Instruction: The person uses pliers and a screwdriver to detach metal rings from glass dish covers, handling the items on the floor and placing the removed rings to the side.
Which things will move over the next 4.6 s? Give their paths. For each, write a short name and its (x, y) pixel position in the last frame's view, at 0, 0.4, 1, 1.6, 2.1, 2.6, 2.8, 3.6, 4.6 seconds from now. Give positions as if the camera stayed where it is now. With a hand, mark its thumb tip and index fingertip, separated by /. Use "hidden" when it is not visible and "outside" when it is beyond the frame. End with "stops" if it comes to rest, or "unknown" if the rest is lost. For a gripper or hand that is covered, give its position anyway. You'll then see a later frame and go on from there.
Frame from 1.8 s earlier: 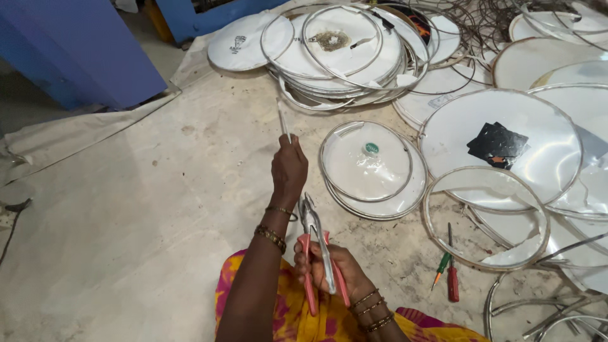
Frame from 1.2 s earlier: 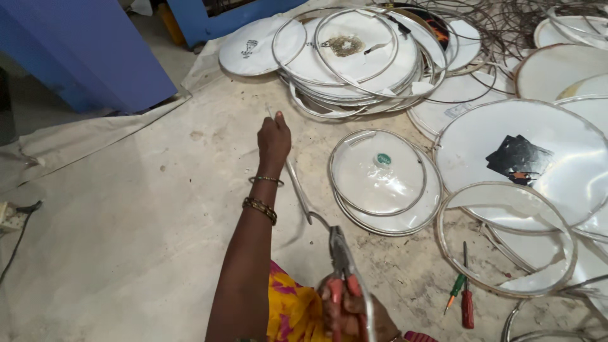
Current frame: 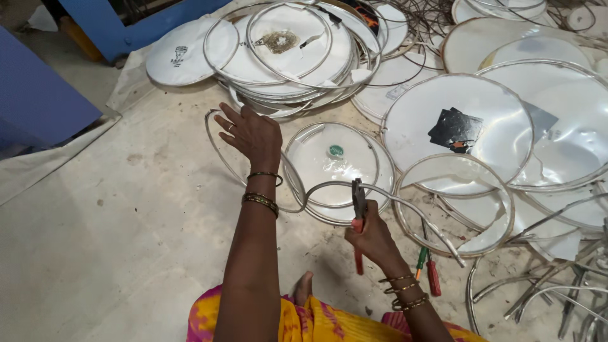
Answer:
red-handled pliers: (358, 219) (359, 198) (329, 185) (348, 208) (419, 259) (378, 270) (365, 272) (330, 279) (294, 227)
metal ring with peeling rim strip: (257, 163) (250, 160) (244, 162) (259, 207) (320, 265) (286, 250) (274, 247) (272, 208) (249, 173)
left hand: (262, 118)/(246, 112) (253, 116)/(236, 114) (243, 118)/(224, 117) (307, 203)/(285, 186) (357, 258)/(330, 246) (333, 237)/(313, 238) (322, 232)/(302, 236) (286, 186)/(283, 178) (242, 134)/(235, 131)
right hand: (348, 231)/(360, 210) (351, 209)/(349, 190) (334, 195)/(329, 185) (358, 221)/(355, 212) (433, 273)/(429, 263) (387, 285)/(388, 277) (370, 284)/(376, 278) (329, 296)/(339, 287) (298, 247)/(303, 239)

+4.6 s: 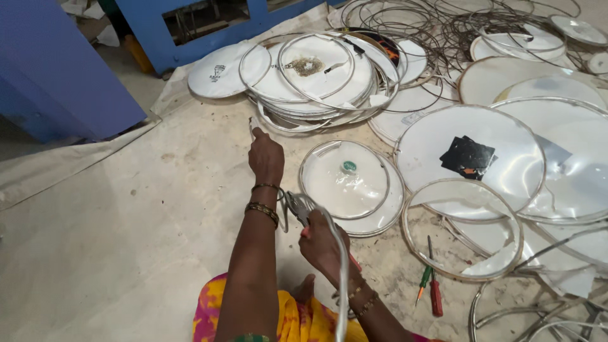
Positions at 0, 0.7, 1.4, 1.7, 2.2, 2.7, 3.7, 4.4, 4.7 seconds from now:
red-handled pliers: (304, 219) (321, 222) (318, 229) (302, 230) (301, 234) (319, 249) (330, 234) (309, 254) (317, 253)
metal ring with peeling rim strip: (269, 173) (248, 184) (252, 199) (250, 194) (268, 183) (248, 177) (238, 201) (267, 203) (275, 200)
left hand: (266, 138)/(261, 135) (213, 158)/(223, 160) (244, 168)/(267, 169) (259, 171)/(248, 169) (276, 155)/(272, 159) (237, 133)/(233, 140) (251, 175)/(277, 175) (286, 171)/(276, 173) (298, 167)/(290, 169)
right hand: (306, 237)/(311, 230) (317, 234)/(326, 226) (322, 247)/(323, 235) (306, 248)/(311, 240) (301, 255)/(309, 247) (314, 273)/(327, 264) (322, 244)/(324, 225) (303, 268)/(315, 261) (313, 274)/(326, 265)

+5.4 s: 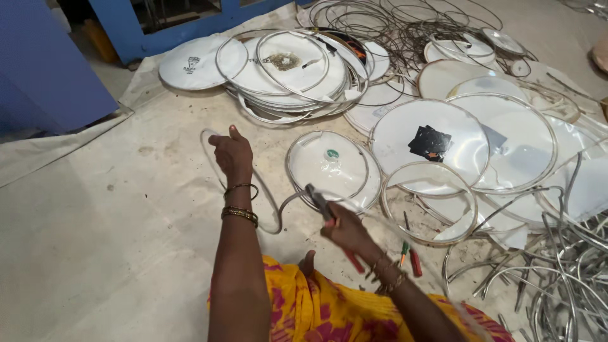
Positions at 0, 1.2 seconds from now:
red-handled pliers: (326, 215) (369, 197)
metal ring with peeling rim strip: (242, 182) (258, 200)
left hand: (235, 126)/(220, 139) (309, 192)/(287, 187)
right hand: (323, 230)/(330, 220) (359, 210)/(367, 204)

